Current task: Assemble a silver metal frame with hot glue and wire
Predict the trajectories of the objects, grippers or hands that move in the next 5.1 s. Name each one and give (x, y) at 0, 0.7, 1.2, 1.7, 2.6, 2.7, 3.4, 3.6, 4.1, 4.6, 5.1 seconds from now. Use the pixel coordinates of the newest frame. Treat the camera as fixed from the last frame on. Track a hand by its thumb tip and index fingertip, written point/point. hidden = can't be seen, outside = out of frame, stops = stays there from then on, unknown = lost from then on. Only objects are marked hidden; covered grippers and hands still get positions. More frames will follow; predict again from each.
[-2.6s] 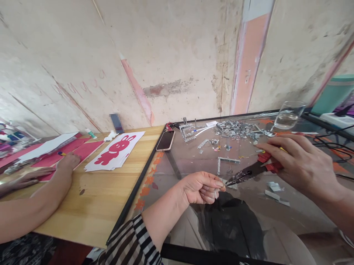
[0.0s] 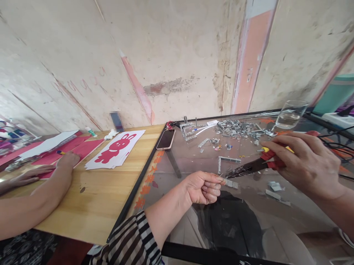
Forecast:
small silver metal strip with wire: (223, 180) (224, 181) (224, 181) (217, 172) (217, 172) (217, 173) (220, 180) (220, 180) (222, 182) stops
left hand: (221, 181)/(220, 183) (221, 184)/(219, 186) (223, 186)/(223, 190) (222, 169)/(221, 174) (223, 172)/(220, 177) (224, 173)/(220, 178) (225, 178)/(222, 182) (224, 179)/(222, 183) (222, 182)/(222, 185) (223, 182)/(223, 187) (223, 186)/(222, 189)

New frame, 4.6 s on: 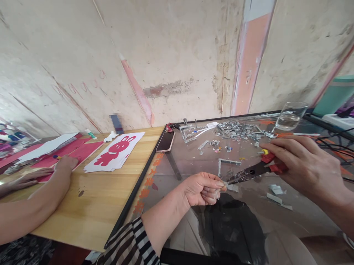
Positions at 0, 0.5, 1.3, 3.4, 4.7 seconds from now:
small silver metal strip with wire: (223, 186) (224, 186) (221, 182) (217, 169) (220, 182)
left hand: (223, 186)/(224, 191) (223, 190)/(222, 193) (225, 181)/(222, 184) (215, 172)/(220, 173) (227, 182)/(225, 186)
right hand: (274, 157)/(263, 146) (274, 157)/(263, 145) (274, 158)/(263, 152) (267, 166)/(260, 164) (277, 154)/(270, 142)

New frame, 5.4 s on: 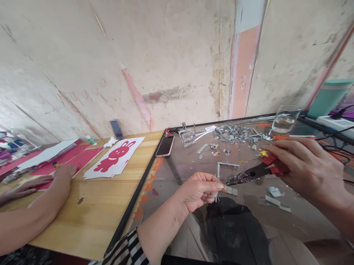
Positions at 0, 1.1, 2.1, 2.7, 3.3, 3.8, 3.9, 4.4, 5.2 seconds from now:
red-handled pliers: (265, 169) (259, 167) (259, 165) (262, 166) (264, 169) (265, 170) (266, 170) (266, 170) (262, 168)
small silver metal strip with wire: (220, 188) (216, 177) (211, 173) (219, 185) (223, 189) (223, 191) (224, 191) (223, 189) (218, 186)
left hand: (225, 187)/(223, 191) (222, 177)/(221, 183) (215, 171)/(214, 177) (221, 185)/(220, 188) (221, 192)/(221, 195) (221, 193)/(221, 197) (221, 193)/(221, 197) (221, 193)/(221, 196) (222, 184)/(219, 188)
right hand: (273, 157)/(265, 147) (275, 162)/(258, 154) (270, 161)/(258, 153) (272, 159)/(262, 147) (269, 159)/(263, 145) (270, 159)/(265, 142) (269, 159)/(266, 142) (269, 159)/(266, 147) (269, 160)/(263, 153)

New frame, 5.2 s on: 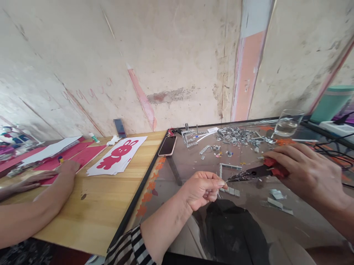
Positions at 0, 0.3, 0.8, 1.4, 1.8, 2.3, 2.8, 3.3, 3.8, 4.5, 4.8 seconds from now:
red-handled pliers: (265, 170) (265, 169) (266, 168) (265, 169) (266, 170) (265, 170) (284, 149) (256, 152) (268, 152) (267, 161) (265, 160)
small silver metal strip with wire: (222, 185) (220, 181) (220, 181) (220, 182) (221, 184) (221, 181) (220, 175) (231, 166) (225, 156) (231, 161) (231, 161)
left hand: (226, 184)/(223, 188) (227, 183)/(224, 188) (226, 182)/(224, 187) (226, 183)/(224, 188) (227, 184)/(225, 189) (226, 182)/(224, 188) (223, 173)/(224, 177) (236, 170)/(233, 176) (221, 155)/(225, 160) (236, 165)/(233, 166) (236, 166)/(235, 167)
right hand: (272, 162)/(266, 156) (275, 159)/(266, 151) (276, 160)/(267, 149) (275, 159)/(266, 150) (274, 160)/(268, 151) (273, 161)/(265, 157) (264, 156)/(263, 155) (237, 167)/(241, 172) (244, 155)/(242, 160) (243, 161)/(242, 168) (242, 161)/(242, 170)

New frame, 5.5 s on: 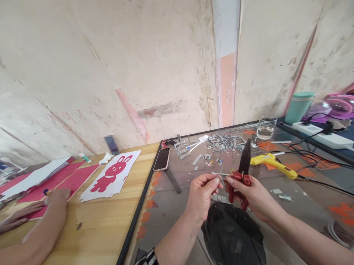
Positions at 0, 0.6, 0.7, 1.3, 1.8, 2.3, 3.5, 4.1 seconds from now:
red-handled pliers: (243, 173) (249, 175) (250, 178) (245, 186) (244, 179) (243, 181) (247, 171) (242, 173)
right hand: (227, 178)/(229, 186) (228, 181)/(232, 187) (229, 181)/(232, 186) (232, 184)/(232, 186) (229, 181)/(230, 183) (228, 180)/(231, 183) (232, 173)/(231, 181) (225, 179)/(228, 186)

